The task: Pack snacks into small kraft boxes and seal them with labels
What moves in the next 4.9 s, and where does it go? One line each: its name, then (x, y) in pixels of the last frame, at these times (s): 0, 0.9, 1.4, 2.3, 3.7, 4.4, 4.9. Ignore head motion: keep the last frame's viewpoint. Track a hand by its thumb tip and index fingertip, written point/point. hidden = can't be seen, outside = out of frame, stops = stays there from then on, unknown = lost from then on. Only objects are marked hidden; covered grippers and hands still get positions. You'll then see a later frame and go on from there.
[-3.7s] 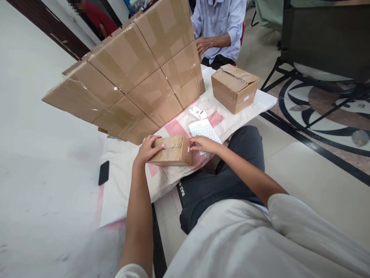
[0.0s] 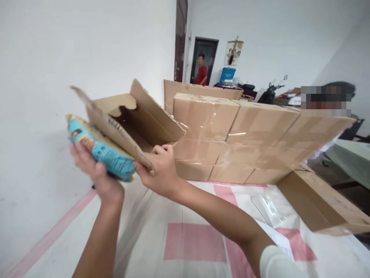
small kraft box with flaps: (133, 127) (283, 266) outside (249, 276) (239, 254) (242, 257) (243, 257)
blue and yellow snack bag: hidden outside (261, 273) (245, 266) hidden hidden hidden
right hand: (140, 162)/(149, 169) outside/(272, 271) outside outside/(270, 277) (283, 204)/(282, 214) (271, 213)/(277, 214) (278, 216)/(287, 223)

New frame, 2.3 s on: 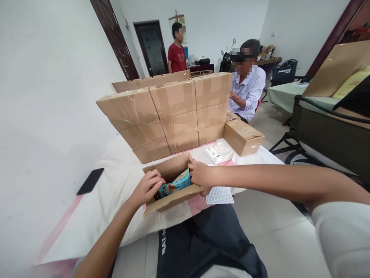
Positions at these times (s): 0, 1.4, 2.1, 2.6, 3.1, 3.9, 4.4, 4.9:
strip of clear tape: hidden hidden hidden hidden (217, 156) (216, 161) (186, 168) (181, 167)
left hand: (161, 182)/(165, 185) (173, 191)/(173, 174) (173, 191)/(173, 175) (173, 191)/(173, 175) (173, 191)/(173, 174) (173, 190)/(174, 173) (173, 190)/(174, 174) (172, 191)/(171, 175)
right hand: (197, 194)/(198, 186) (217, 147)/(217, 154) (211, 156)/(215, 155) (216, 156)/(219, 157) (217, 157)/(223, 160) (215, 159)/(224, 165) (184, 163)/(185, 169) (184, 169)/(183, 168)

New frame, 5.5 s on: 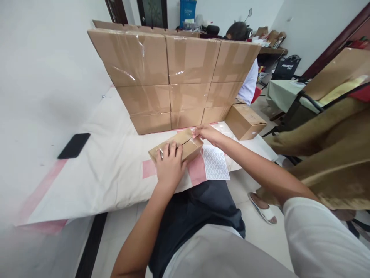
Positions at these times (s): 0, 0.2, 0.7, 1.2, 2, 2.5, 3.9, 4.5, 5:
small kraft box with flaps: (176, 150) (177, 149) (175, 149) (176, 148) (175, 147) (176, 147) (164, 148) stops
strip of clear tape: (193, 138) (192, 135) (190, 137) (189, 136) (187, 135) (183, 139) stops
left hand: (184, 160)/(181, 145) (188, 159)/(183, 145) (184, 157)/(180, 143) (184, 158)/(180, 144) (184, 158)/(180, 144) (184, 157)/(180, 145) (218, 155)/(218, 147) (217, 148)/(215, 147) (217, 147)/(217, 149)
right hand: (193, 135)/(194, 136) (192, 137)/(192, 135) (196, 143)/(187, 126) (186, 136)/(185, 130) (185, 139)/(191, 142) (201, 150)/(209, 147) (222, 155)/(222, 148) (219, 151)/(216, 148) (220, 148)/(218, 152)

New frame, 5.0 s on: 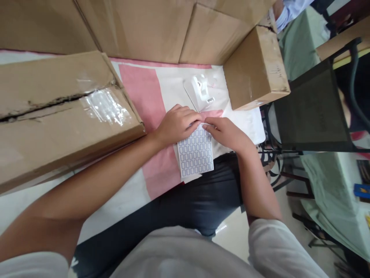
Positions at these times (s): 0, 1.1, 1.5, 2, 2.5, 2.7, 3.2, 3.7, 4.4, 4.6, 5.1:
small kraft box with flaps: (64, 116) (64, 116) (64, 116) (64, 116) (38, 112) (64, 116) (64, 116) (64, 116) (56, 136) (52, 134) (60, 142)
sheet of blue-bordered labels: (195, 151) (201, 142) (203, 138) stops
small white sticker label: hidden hidden hidden (198, 108) (181, 118) (173, 126) (184, 126) (186, 136) (145, 139) (134, 140) hidden
left hand: (199, 123)/(200, 123) (200, 118)/(198, 121) (203, 125)/(200, 125) (196, 111)/(200, 107) (134, 158)/(134, 129) outside unknown
right hand: (205, 125)/(200, 129) (205, 118)/(205, 127) (212, 116)/(212, 123) (200, 111)/(197, 113) (181, 123)/(185, 127) (175, 132)/(179, 135) (187, 132)/(186, 133) (185, 141)/(190, 144) (151, 148)/(154, 147) (143, 149)/(141, 147) (137, 151)/(137, 149)

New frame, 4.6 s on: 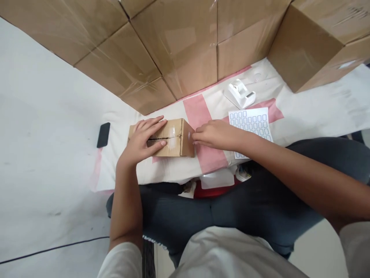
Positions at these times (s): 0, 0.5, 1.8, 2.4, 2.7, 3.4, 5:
small kraft box with flaps: (162, 138) (165, 141) (165, 141) (165, 141) (166, 143) (166, 144) outside
left hand: (166, 142)/(167, 121) (167, 145)/(170, 124) (169, 146)/(172, 125) (168, 146)/(172, 125) (169, 146)/(173, 126) (172, 148)/(176, 129) (210, 156)/(216, 146)
right hand: (197, 141)/(196, 142) (194, 144)/(194, 144) (191, 148)/(197, 133) (193, 138)/(199, 119) (193, 142)/(196, 121) (196, 143)/(200, 126) outside

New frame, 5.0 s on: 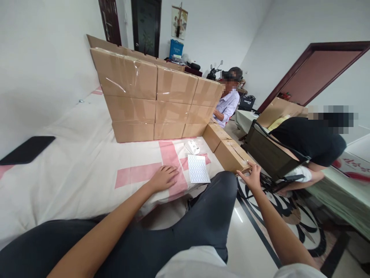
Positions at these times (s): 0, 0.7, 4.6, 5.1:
small kraft box with flaps: (232, 156) (229, 154) (226, 151) (226, 151)
small kraft box with flaps: hidden hidden (157, 145) (173, 164)
right hand: (238, 171)/(247, 163) (231, 166)/(242, 159) (159, 163)/(159, 148) (168, 166)/(165, 161)

